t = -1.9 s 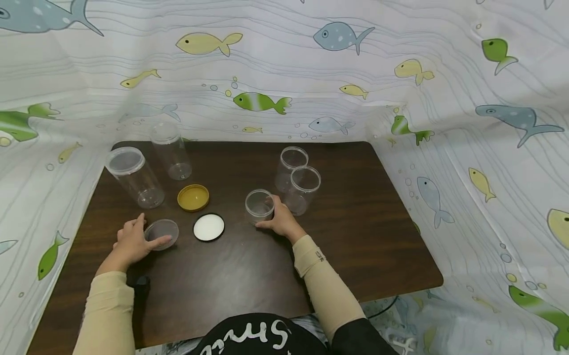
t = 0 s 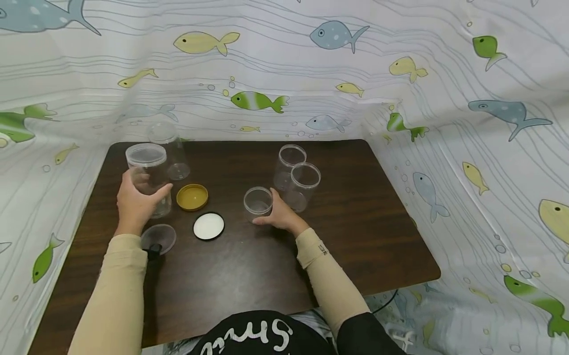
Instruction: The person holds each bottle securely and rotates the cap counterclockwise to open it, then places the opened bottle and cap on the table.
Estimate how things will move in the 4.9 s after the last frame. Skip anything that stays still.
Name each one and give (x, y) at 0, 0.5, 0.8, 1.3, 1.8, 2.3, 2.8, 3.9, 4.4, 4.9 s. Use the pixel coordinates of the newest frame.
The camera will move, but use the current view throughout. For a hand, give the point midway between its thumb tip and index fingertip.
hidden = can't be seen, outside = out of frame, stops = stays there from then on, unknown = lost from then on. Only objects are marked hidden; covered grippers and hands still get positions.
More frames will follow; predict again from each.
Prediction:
tall clear plastic jar: (152, 183) (184, 186) (199, 189) (201, 191) (205, 199) (200, 196) (201, 199) (197, 197) (206, 204) (209, 211)
translucent plastic screw lid: (146, 154) (191, 158) (210, 165) (217, 166) (216, 168) (215, 169) (218, 173) (209, 169) (220, 177) (221, 181)
left hand: (146, 176) (180, 180) (193, 185) (200, 188) (206, 197) (201, 193) (200, 197) (198, 196) (208, 205) (211, 211)
right hand: (257, 203) (235, 176) (213, 170) (208, 163) (207, 167) (210, 170) (205, 170) (213, 174) stops

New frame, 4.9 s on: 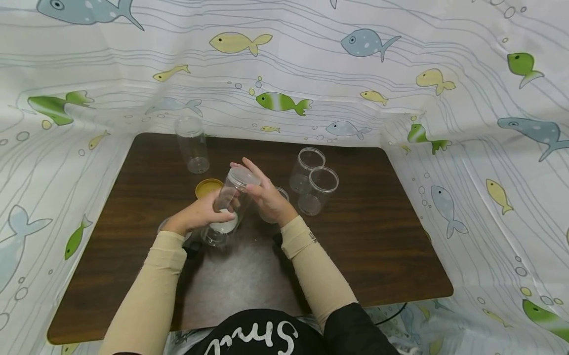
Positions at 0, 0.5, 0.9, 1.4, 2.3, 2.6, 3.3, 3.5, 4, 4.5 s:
tall clear plastic jar: (229, 205) (219, 197) (225, 200) (228, 210) (224, 198) (230, 200) (226, 195) (224, 192) (227, 195) (227, 204)
translucent plastic screw lid: (244, 177) (230, 167) (239, 173) (239, 178) (239, 175) (243, 175) (235, 167) (233, 166) (236, 169) (236, 169)
left hand: (231, 205) (218, 195) (226, 200) (230, 207) (226, 199) (231, 202) (229, 194) (225, 191) (228, 195) (229, 200)

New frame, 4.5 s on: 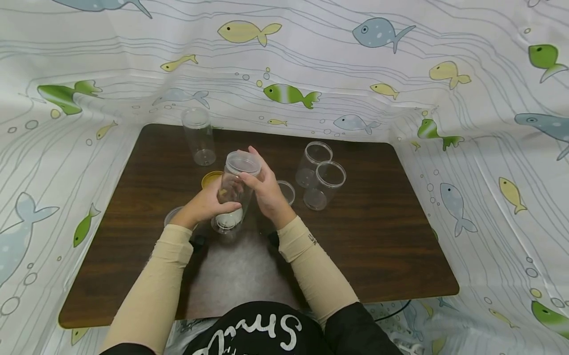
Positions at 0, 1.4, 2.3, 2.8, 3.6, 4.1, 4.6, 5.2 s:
tall clear plastic jar: (234, 197) (191, 170) (173, 168) (170, 169) (160, 172) stops
translucent plastic screw lid: (243, 163) (256, 173) (252, 194) stops
left hand: (235, 194) (193, 170) (172, 166) (168, 166) (156, 171) (148, 161) (205, 151) (191, 131)
right hand: (240, 158) (248, 170) (242, 195) (245, 201) stops

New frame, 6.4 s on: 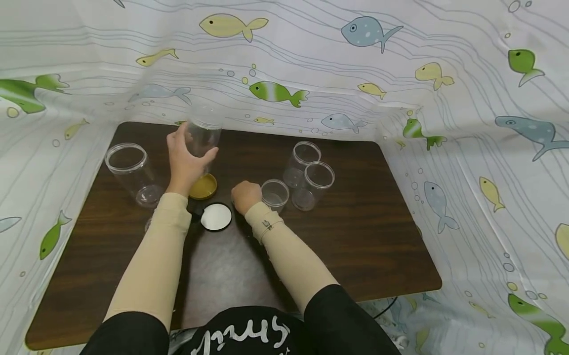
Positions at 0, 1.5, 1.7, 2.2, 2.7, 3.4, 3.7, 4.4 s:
tall clear plastic jar: (202, 141) (223, 179) (221, 181) (227, 183) (227, 183) (216, 181) stops
translucent plastic screw lid: (206, 115) (237, 155) (236, 157) (244, 157) (242, 158) (226, 153) (231, 157) (223, 153)
left hand: (196, 132) (219, 174) (220, 176) (221, 178) (227, 186) (215, 179) (220, 186) (218, 185)
right hand: (232, 198) (224, 148) (223, 150) (233, 149) (229, 154) (230, 155) (223, 155) (236, 153)

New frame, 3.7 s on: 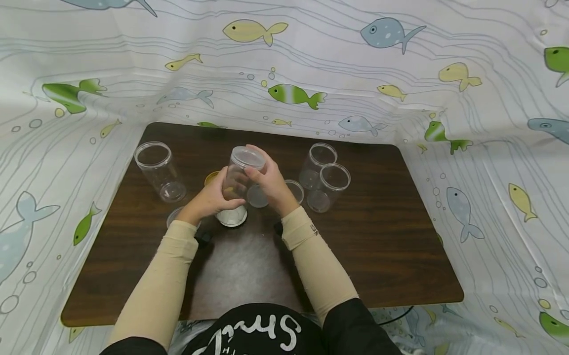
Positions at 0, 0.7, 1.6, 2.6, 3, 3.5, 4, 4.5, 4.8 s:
right hand: (241, 155) (253, 152) (245, 153) (244, 153) (240, 150) (250, 151) (246, 154) stops

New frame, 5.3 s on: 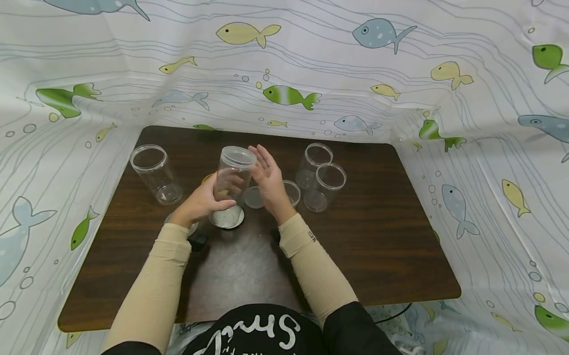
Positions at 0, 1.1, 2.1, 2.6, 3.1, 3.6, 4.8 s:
tall clear plastic jar: (230, 184) (236, 196) (233, 195) (234, 201) (229, 190) (232, 188) (226, 188)
translucent plastic screw lid: (238, 156) (245, 165) (240, 164) (241, 168) (235, 161) (239, 162) (259, 152)
left hand: (231, 186) (239, 195) (236, 194) (237, 198) (231, 191) (231, 189) (226, 189)
right hand: (250, 155) (240, 156) (235, 159) (241, 168) (245, 160) (235, 162) (259, 147)

